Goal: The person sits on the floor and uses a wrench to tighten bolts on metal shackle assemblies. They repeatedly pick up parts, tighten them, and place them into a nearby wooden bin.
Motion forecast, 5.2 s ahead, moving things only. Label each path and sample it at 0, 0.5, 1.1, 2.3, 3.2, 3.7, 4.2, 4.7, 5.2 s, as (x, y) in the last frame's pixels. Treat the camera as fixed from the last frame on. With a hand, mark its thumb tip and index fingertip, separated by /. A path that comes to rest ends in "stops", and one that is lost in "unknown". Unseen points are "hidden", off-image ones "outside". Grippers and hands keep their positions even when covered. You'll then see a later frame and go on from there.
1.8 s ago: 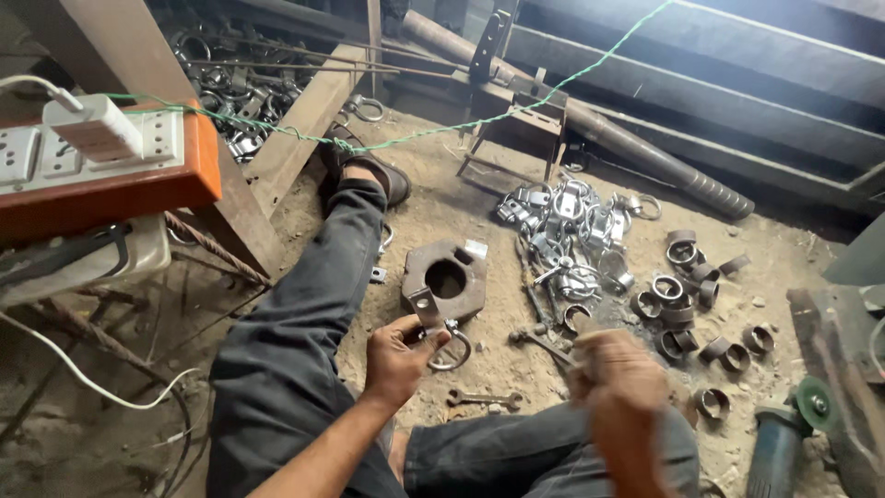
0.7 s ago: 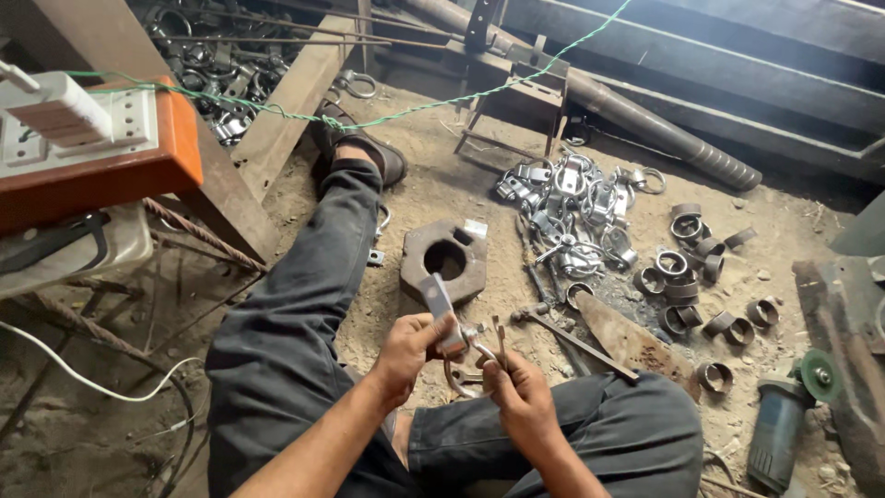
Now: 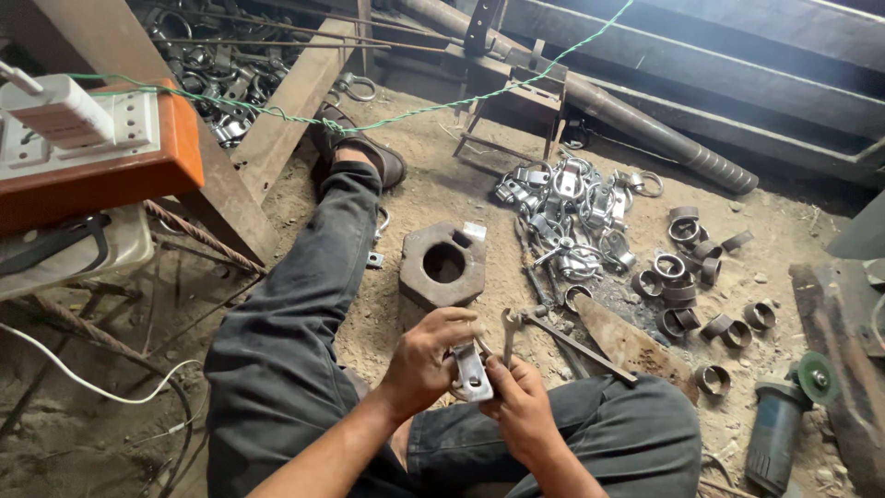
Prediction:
steel shackle with flat tab: (470, 371) (457, 354) (453, 333) (450, 354) (458, 337) (467, 350) (452, 333) (466, 337) (473, 354)
small open-end wrench: (509, 342) (501, 348) (481, 353) (468, 362) (491, 337) (497, 334) (477, 354) (491, 337) (505, 334)
left hand: (466, 347)/(471, 321) (440, 308)/(461, 340) (444, 311)/(459, 326) (430, 320)/(434, 349) (451, 323)/(466, 314) (463, 337)/(464, 319) (437, 313)/(455, 335) (462, 343)/(471, 316) (455, 356)/(479, 332)
right hand: (495, 361)/(486, 373) (487, 367)/(479, 379) (493, 362)/(490, 352) (478, 374)/(476, 355) (494, 356)/(489, 368) (495, 354)/(490, 364) (474, 369)/(476, 368) (491, 357)/(486, 367) (498, 355)/(488, 360)

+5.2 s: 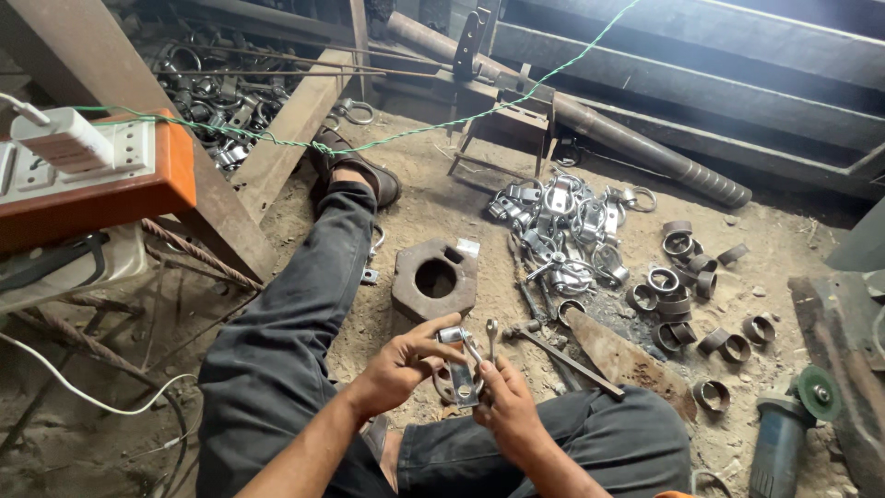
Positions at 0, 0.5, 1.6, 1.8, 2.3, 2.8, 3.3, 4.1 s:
steel shackle with flat tab: (459, 364) (454, 364) (454, 345) (460, 366) (457, 364) (446, 362) (455, 347) (458, 365)
left hand: (440, 365)/(463, 341) (442, 374)/(456, 319) (438, 358)/(447, 313) (440, 360)/(455, 330) (446, 377)/(457, 324) (426, 325)/(452, 345) (441, 361)/(450, 320) (448, 368)/(454, 329)

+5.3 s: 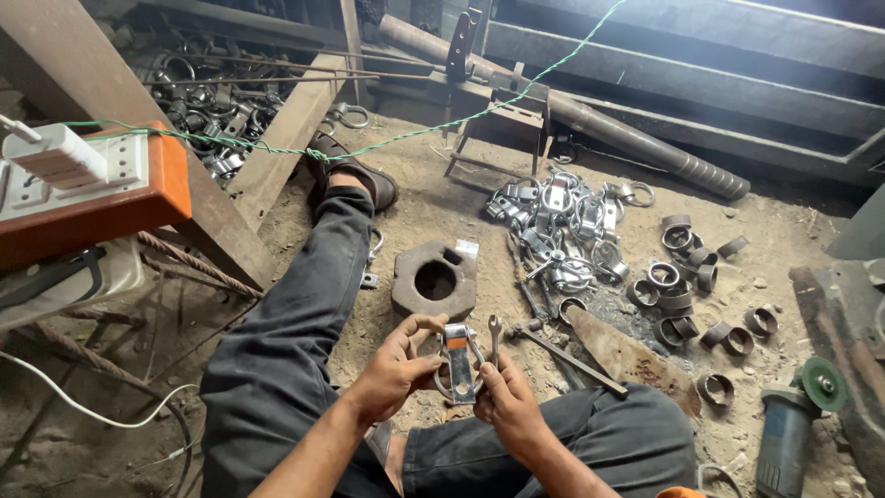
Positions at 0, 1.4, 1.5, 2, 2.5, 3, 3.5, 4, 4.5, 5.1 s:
small open-end wrench: (495, 342) (496, 343) (497, 343) (493, 344) (490, 344) (496, 343) (496, 344) (485, 348) (499, 343) (474, 358)
left hand: (439, 360)/(445, 330) (441, 363)/(450, 333) (440, 362)/(445, 325) (449, 368)/(453, 324) (430, 340)/(446, 332) (440, 359)/(444, 338) (445, 377)/(458, 322) (426, 326)/(449, 337) (431, 355)/(450, 327) (430, 332)/(454, 339)

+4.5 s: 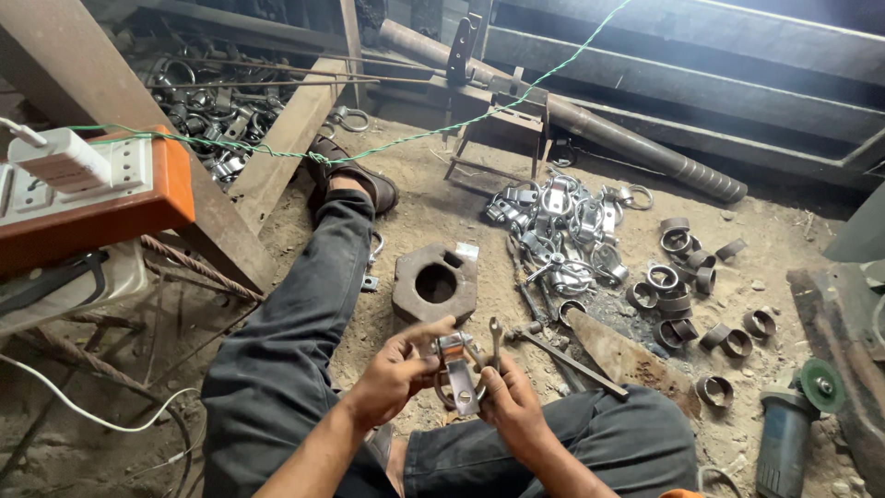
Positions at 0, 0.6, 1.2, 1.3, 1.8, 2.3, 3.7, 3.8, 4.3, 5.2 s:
steel shackle with flat tab: (458, 369) (447, 362) (441, 358) (441, 358) (441, 358) (440, 373) (442, 380) (443, 379) (451, 375) (476, 382)
small open-end wrench: (496, 346) (472, 361) (464, 362) (464, 363) (465, 364) (464, 369) (483, 361) (484, 365) (486, 365) (512, 354)
left hand: (429, 358)/(448, 331) (428, 335)/(452, 343) (443, 352)/(446, 343) (445, 354)/(444, 342) (431, 350)/(444, 343) (431, 350)/(445, 354) (423, 342)/(445, 359) (431, 348)/(446, 347) (442, 397)/(450, 333) (450, 385)/(465, 357)
right hand: (487, 372)/(477, 371) (479, 370)/(474, 361) (472, 377)/(469, 371) (472, 378)/(468, 371) (473, 378)/(466, 356) (473, 382)/(465, 361) (465, 381)/(464, 372) (465, 381)/(465, 369) (473, 381)/(465, 376) (504, 369)/(492, 372)

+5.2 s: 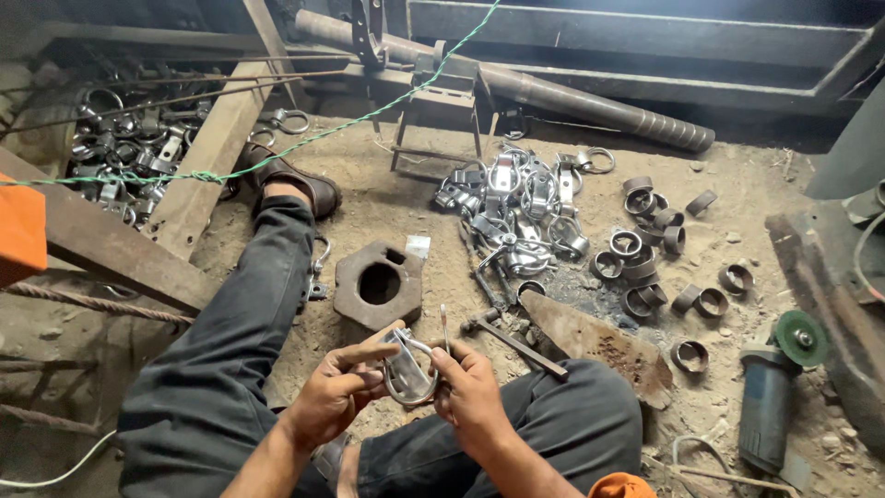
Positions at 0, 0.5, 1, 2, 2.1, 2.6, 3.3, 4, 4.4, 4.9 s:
steel shackle with flat tab: (408, 368) (401, 385) hidden hidden hidden hidden hidden hidden hidden hidden
small open-end wrench: (445, 333) (450, 323) (499, 329) hidden hidden hidden (449, 348) (437, 334) (441, 332) (435, 319)
steel shackle with flat tab: (319, 257) (319, 257) (319, 257) (319, 257) (319, 257) hidden hidden (351, 312) (350, 299) (365, 286)
left hand: (377, 375)/(395, 343) (407, 389)/(412, 363) (492, 256)/(500, 231) (364, 312)/(355, 293) (352, 301)/(340, 283) (329, 261)/(333, 261) (328, 244)/(325, 255) (338, 316)/(336, 311) (342, 291)/(337, 287) (333, 287)/(344, 287)
right hand: (437, 351)/(427, 355) (441, 344)/(432, 346) (483, 342)/(477, 339) (413, 360)/(406, 360) (409, 359)/(406, 360) (402, 365)/(401, 367) (420, 361)/(416, 356) (409, 353)/(408, 354) (412, 350)/(412, 351) (404, 336)/(403, 329)

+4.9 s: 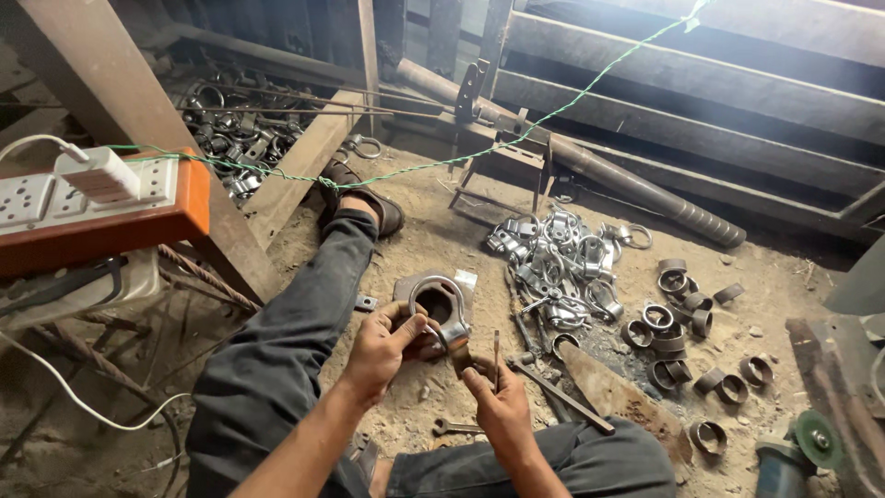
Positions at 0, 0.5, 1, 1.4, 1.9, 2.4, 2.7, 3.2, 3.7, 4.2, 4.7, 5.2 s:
small open-end wrench: (496, 361) (515, 352) (506, 353) (511, 369) (475, 380) (478, 377) (477, 378) (482, 375) (465, 369) (461, 368) (471, 374) (478, 366)
steel shackle with flat tab: (441, 318) (459, 332) (454, 341) (443, 360) (444, 356) (439, 359) (445, 362) (449, 367) (443, 361) (443, 366) (442, 382) (431, 373)
left hand: (420, 314)/(426, 316) (422, 318)/(429, 337) (436, 338)/(458, 329) (423, 331)/(465, 340) (422, 333)/(466, 346) (417, 330)/(456, 336) (431, 338)/(450, 323) (430, 335)/(452, 348) (435, 336)/(449, 343) (433, 337)/(451, 345) (434, 337)/(456, 360) (425, 332)/(445, 346)
right hand: (467, 370)/(463, 364) (491, 360)/(480, 365) (482, 368)/(470, 368) (475, 371)/(481, 385) (435, 399)/(454, 363) (440, 393)/(454, 366) (441, 396)/(453, 367) (463, 383)/(462, 371) (472, 378)/(464, 376) (465, 381)/(463, 365) (474, 383)/(476, 369) (479, 382)/(482, 378)

